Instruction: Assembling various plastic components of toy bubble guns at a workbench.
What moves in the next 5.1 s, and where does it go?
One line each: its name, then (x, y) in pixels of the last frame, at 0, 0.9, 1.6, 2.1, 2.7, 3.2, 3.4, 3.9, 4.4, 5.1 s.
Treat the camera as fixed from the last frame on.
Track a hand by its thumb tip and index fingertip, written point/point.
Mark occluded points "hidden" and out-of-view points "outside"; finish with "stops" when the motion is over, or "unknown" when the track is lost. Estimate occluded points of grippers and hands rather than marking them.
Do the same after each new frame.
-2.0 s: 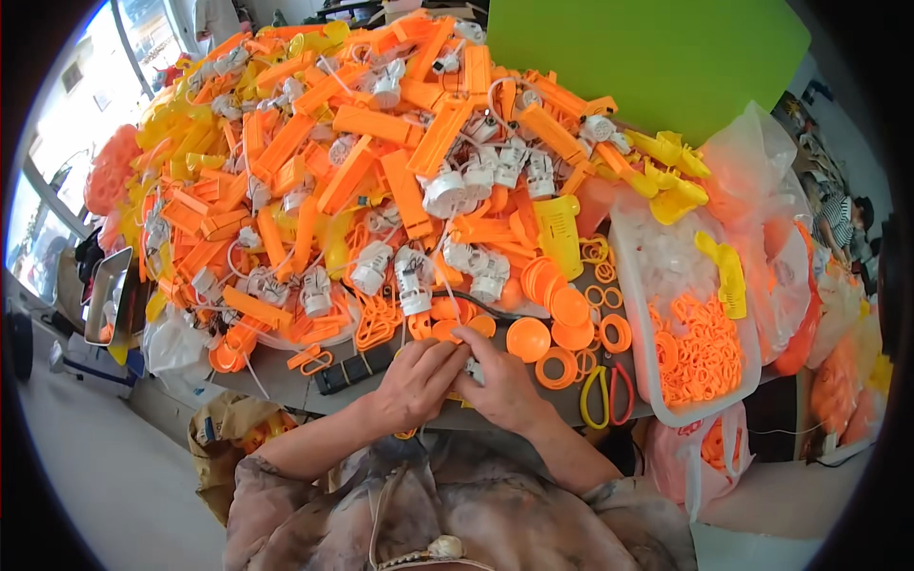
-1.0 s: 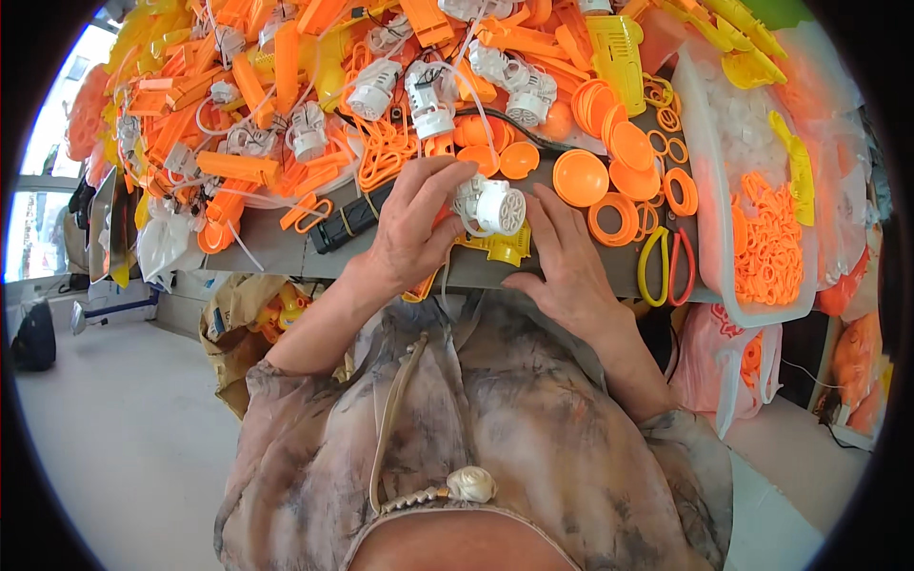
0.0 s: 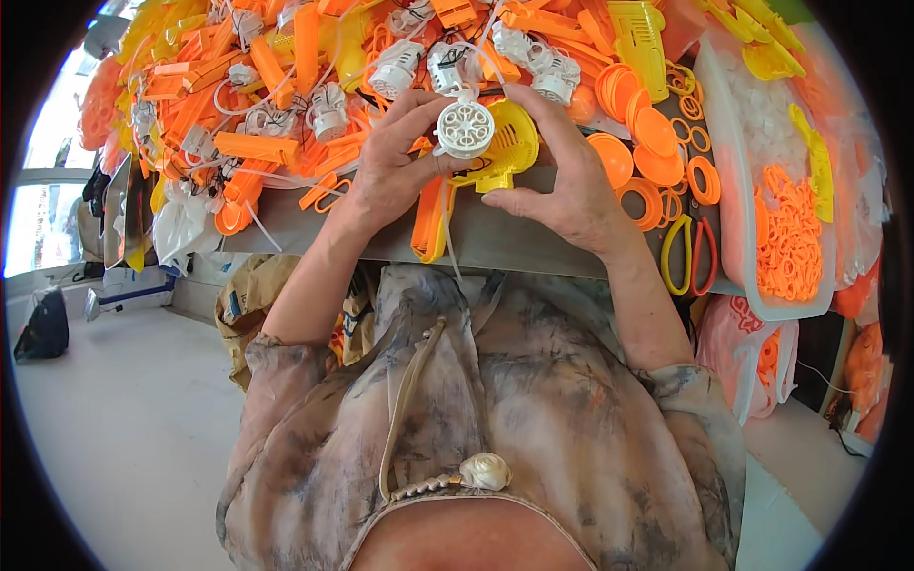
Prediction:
yellow bubble gun shell with orange battery grip: (471, 171) (456, 167) (476, 192) (483, 204) (491, 194) stops
white bubble motor with clear tube: (464, 130) (476, 117) (507, 151) (527, 168) (541, 160) stops
scissors with yellow and red handles: (688, 243) (688, 243) (688, 243) (688, 243) (688, 243) (688, 243) (688, 243) (688, 243) (686, 260) (636, 378)
left hand: (464, 161)/(462, 104) (459, 153)/(469, 96) (480, 177)/(493, 122) (502, 191)/(510, 137) (475, 209)/(487, 170) (485, 200)/(499, 164) (476, 206)/(482, 166) (505, 307)/(512, 284) (521, 296)/(533, 288) (530, 303)/(546, 279)
right hand: (494, 198)/(509, 87) (491, 175)/(505, 74) (498, 213)/(529, 111) (538, 217)/(565, 152) (476, 318)/(458, 289) (536, 331)/(532, 306) (557, 348)/(554, 323) (704, 287)/(713, 267) (694, 282)/(702, 250) (628, 402)/(634, 320)

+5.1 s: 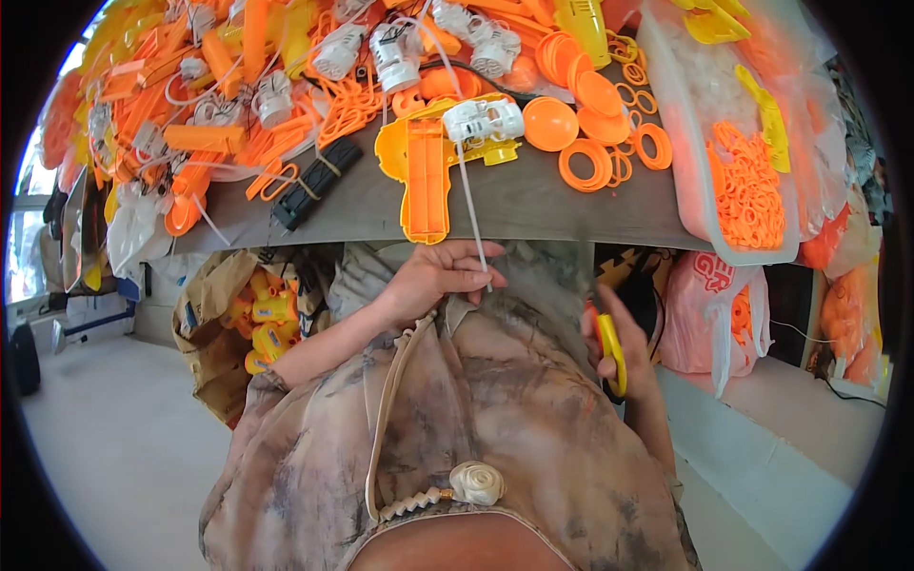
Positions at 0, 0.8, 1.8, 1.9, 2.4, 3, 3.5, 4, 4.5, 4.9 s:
scissors with yellow and red handles: (607, 340) (554, 328) (553, 326) (553, 326) (578, 326) (647, 241) (642, 200) (650, 207) stops
short clear tube offcut: hidden hidden hidden hidden (495, 275) (470, 304) (345, 247) (286, 183) (126, 237) hidden
left hand: (485, 274)/(499, 251) (493, 277)/(508, 258) (491, 277)/(507, 259) (491, 277)/(507, 259) (494, 291)/(504, 271) (461, 310)/(470, 301) (350, 263)/(347, 248) (276, 199)/(272, 189) (127, 237)/(125, 237) (138, 224)/(134, 221)
right hand: (603, 364)/(595, 285) (530, 346)/(529, 299) (527, 341)/(529, 300) (527, 341)/(529, 300) (550, 335)/(554, 294) (645, 235)/(667, 214) (640, 199)/(656, 179) (515, 236)/(508, 217) (509, 221)/(500, 210) (511, 220)/(505, 208)

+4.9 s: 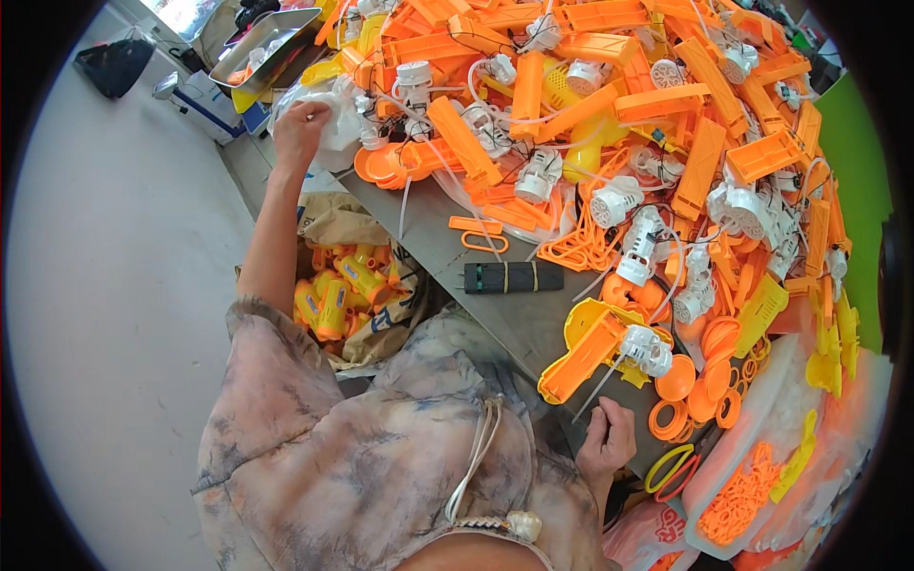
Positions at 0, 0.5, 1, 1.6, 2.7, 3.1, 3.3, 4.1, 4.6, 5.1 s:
translucent round plastic cap: hidden hidden hidden hidden hidden hidden hidden (667, 407) (665, 406) (646, 411)
left hand: (327, 113)/(325, 106) (326, 119)/(326, 110) (313, 108)/(319, 98) (571, 408)/(599, 402) (620, 417)/(631, 413) (621, 415)/(633, 412) (632, 416)/(643, 409) (645, 400)/(648, 391) (644, 400)/(647, 391) (636, 397)/(640, 395)

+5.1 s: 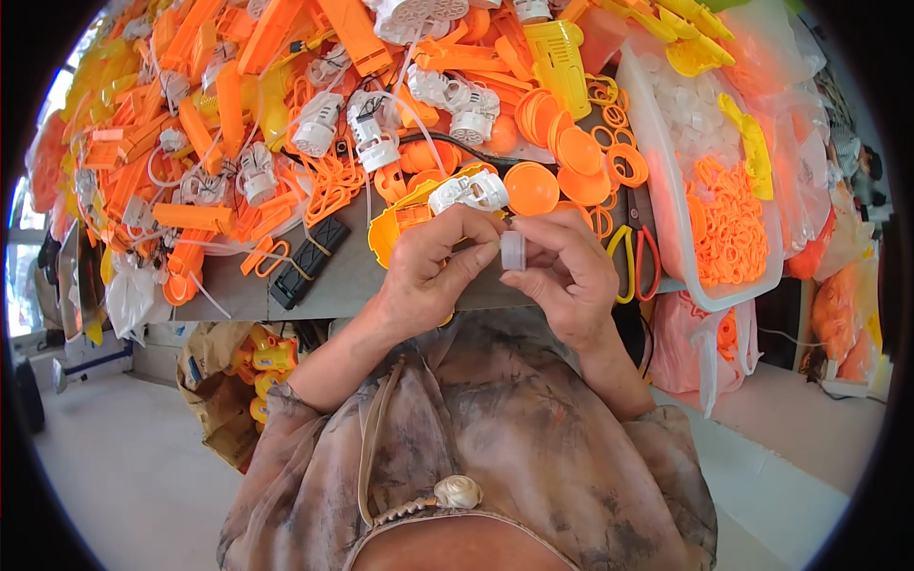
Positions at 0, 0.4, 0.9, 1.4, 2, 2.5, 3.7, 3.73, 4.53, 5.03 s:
yellow bubble gun shell with orange battery grip: (407, 221) (407, 221) (407, 221) (407, 221) (407, 221) (407, 221) (433, 251) (433, 251) (431, 250) (426, 249)
white bubble motor with clear tube: (468, 193) (468, 193) (468, 193) (468, 193) (468, 193) (468, 193) (485, 185) stops
translucent round plastic cap: (513, 251) (504, 259) (499, 259) (500, 267) (486, 225) (487, 232) (485, 226) (486, 227) (483, 221) (478, 218)
left hand: (492, 249)/(493, 244) (485, 255)/(489, 249) (497, 289)/(501, 244) (495, 276)/(510, 242) (476, 247)/(486, 206) (472, 246)/(489, 213) (478, 244)/(499, 221) (478, 243)/(498, 220) (473, 227)/(487, 205) (468, 222)/(481, 202)
right hand: (507, 272)/(518, 220) (494, 282)/(513, 235) (508, 282)/(518, 248) (514, 264)/(514, 260) (589, 237)/(572, 237) (497, 232)/(497, 238) (512, 241)/(508, 223) (511, 240)/(506, 222) (502, 251)/(490, 217) (493, 261)/(486, 214)

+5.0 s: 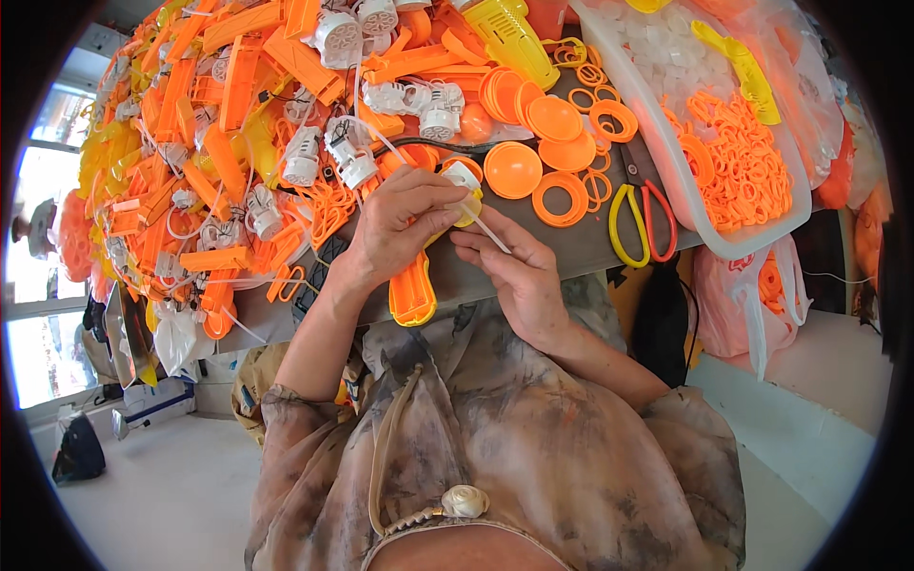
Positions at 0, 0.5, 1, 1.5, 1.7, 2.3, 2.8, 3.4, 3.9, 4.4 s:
translucent round plastic cap: (463, 210) (456, 202) (456, 203) (459, 202) (459, 204) (457, 202) (454, 201) (446, 197) (447, 200) (483, 217)
left hand: (454, 216)/(463, 194) (442, 209)/(453, 184) (443, 208)/(453, 184) (451, 215)/(458, 190) (450, 218)/(456, 193) (447, 212)/(457, 188) (442, 209)/(454, 187) (435, 205)/(444, 177) (438, 211)/(444, 185) (469, 237)/(489, 207)

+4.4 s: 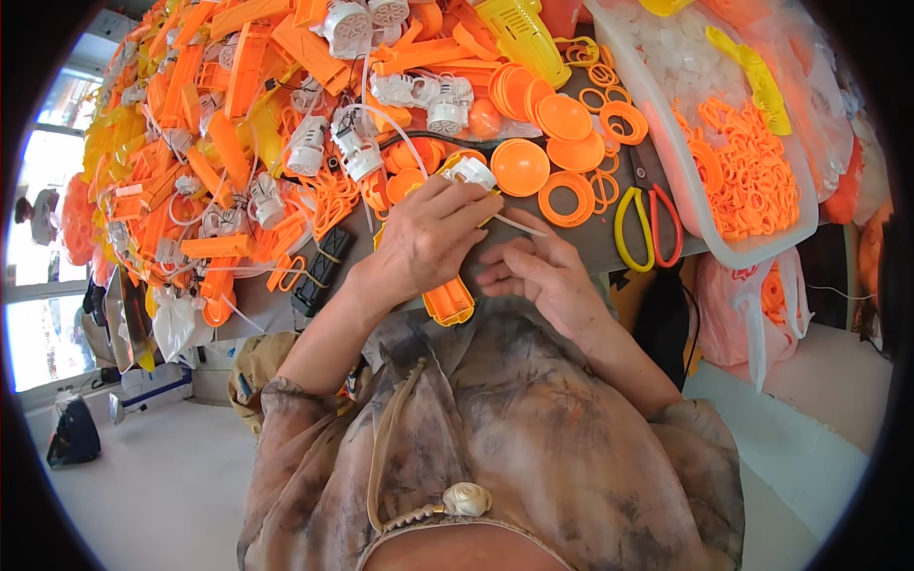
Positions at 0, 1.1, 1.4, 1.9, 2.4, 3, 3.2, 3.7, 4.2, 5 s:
small orange plastic trigger: hidden hidden hidden hidden hidden hidden hidden (711, 155) (455, 305) (464, 232)
left hand: (471, 234)/(492, 204) (445, 270)/(423, 218) (447, 292)/(411, 228) (456, 293)/(421, 229) (441, 286)/(408, 227) (422, 275)/(392, 229) (423, 275)/(394, 229) (417, 282)/(384, 237) (443, 306)/(444, 296) (448, 279)/(439, 229)
right hand: (509, 254)/(502, 215) (504, 216)/(523, 191) (493, 215)/(495, 202) (486, 218)/(480, 208) (639, 234)/(643, 223) (740, 170)/(739, 156) (734, 178)/(732, 161) (699, 175)/(714, 176) (460, 330)/(456, 307) (495, 263)/(481, 249)

